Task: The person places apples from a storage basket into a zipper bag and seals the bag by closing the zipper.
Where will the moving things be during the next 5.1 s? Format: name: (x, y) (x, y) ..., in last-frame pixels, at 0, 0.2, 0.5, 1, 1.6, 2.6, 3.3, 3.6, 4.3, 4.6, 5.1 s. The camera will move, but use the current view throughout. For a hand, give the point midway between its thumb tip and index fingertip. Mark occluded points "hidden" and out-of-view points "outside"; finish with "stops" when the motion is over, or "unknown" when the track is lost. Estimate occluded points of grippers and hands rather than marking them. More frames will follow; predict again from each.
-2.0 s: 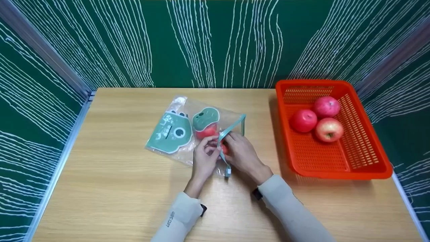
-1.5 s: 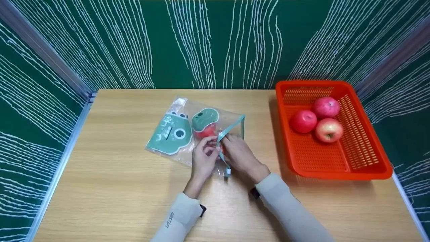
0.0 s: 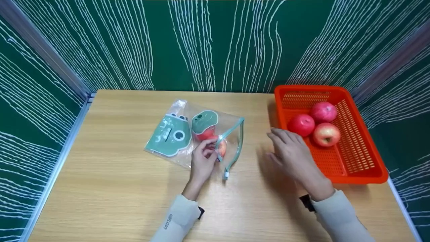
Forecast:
right hand: (276, 143) (283, 141) (295, 140) (311, 136) (323, 130) (317, 122) (309, 123) (308, 123) (307, 124) (308, 123) (311, 120)

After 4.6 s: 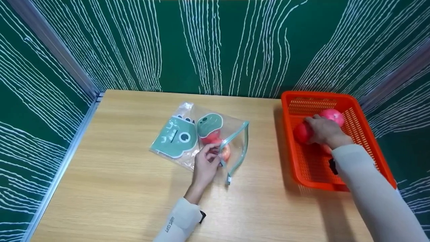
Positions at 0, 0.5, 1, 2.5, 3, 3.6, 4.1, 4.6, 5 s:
deep red apple: (305, 132) (309, 127) (308, 125) (266, 140) (256, 146) (248, 150) (244, 150) (239, 149) (237, 148)
right hand: (314, 130) (317, 127) (318, 126) (276, 142) (264, 148) (256, 152) (255, 149) (251, 147) (249, 146)

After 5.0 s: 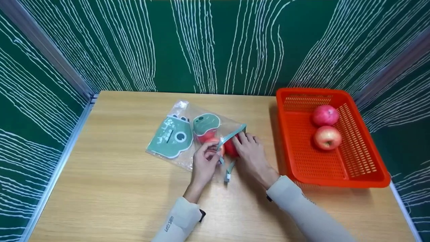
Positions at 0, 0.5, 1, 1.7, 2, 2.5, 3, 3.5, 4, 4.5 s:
deep red apple: (233, 146) (231, 145) (230, 143) (228, 140) stops
right hand: (245, 143) (242, 143) (241, 140) (238, 139) (238, 141) (247, 150) (273, 139) (293, 134) (318, 132) (334, 131)

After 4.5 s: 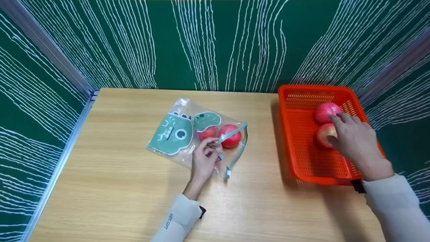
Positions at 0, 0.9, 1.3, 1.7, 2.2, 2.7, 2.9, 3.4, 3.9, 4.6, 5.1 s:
red and yellow apple: (327, 136) (327, 136) (328, 135) (326, 138) (325, 139) (323, 141) (323, 141) (320, 131) (308, 127) (282, 132) (262, 144)
right hand: (337, 129) (341, 133) (337, 134) (337, 134) (334, 131) (331, 137) (332, 137) (327, 130) (318, 128) (292, 134) (270, 146)

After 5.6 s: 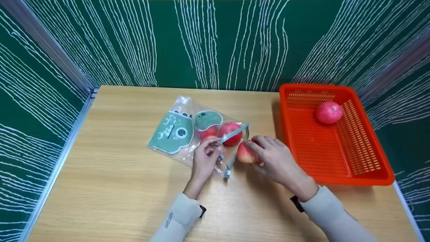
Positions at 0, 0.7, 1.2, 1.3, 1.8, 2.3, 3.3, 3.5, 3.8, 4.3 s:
red and yellow apple: (249, 152) (235, 150) (234, 151) (234, 150) (230, 149) stops
right hand: (257, 155) (244, 151) (239, 151) (238, 151) (237, 148) (235, 146) (261, 146) (273, 144) (287, 144) (310, 136)

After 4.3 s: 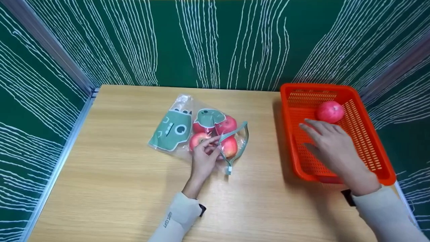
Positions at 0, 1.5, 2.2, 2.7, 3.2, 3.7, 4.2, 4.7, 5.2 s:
pinkish-red apple: (331, 112) (331, 112) (329, 112) (329, 111) (325, 113) (323, 117) (322, 116) (313, 113) (306, 112)
right hand: (311, 135) (339, 115) (339, 117) (338, 116) (333, 114) (332, 118) (331, 117) (322, 113) (314, 113)

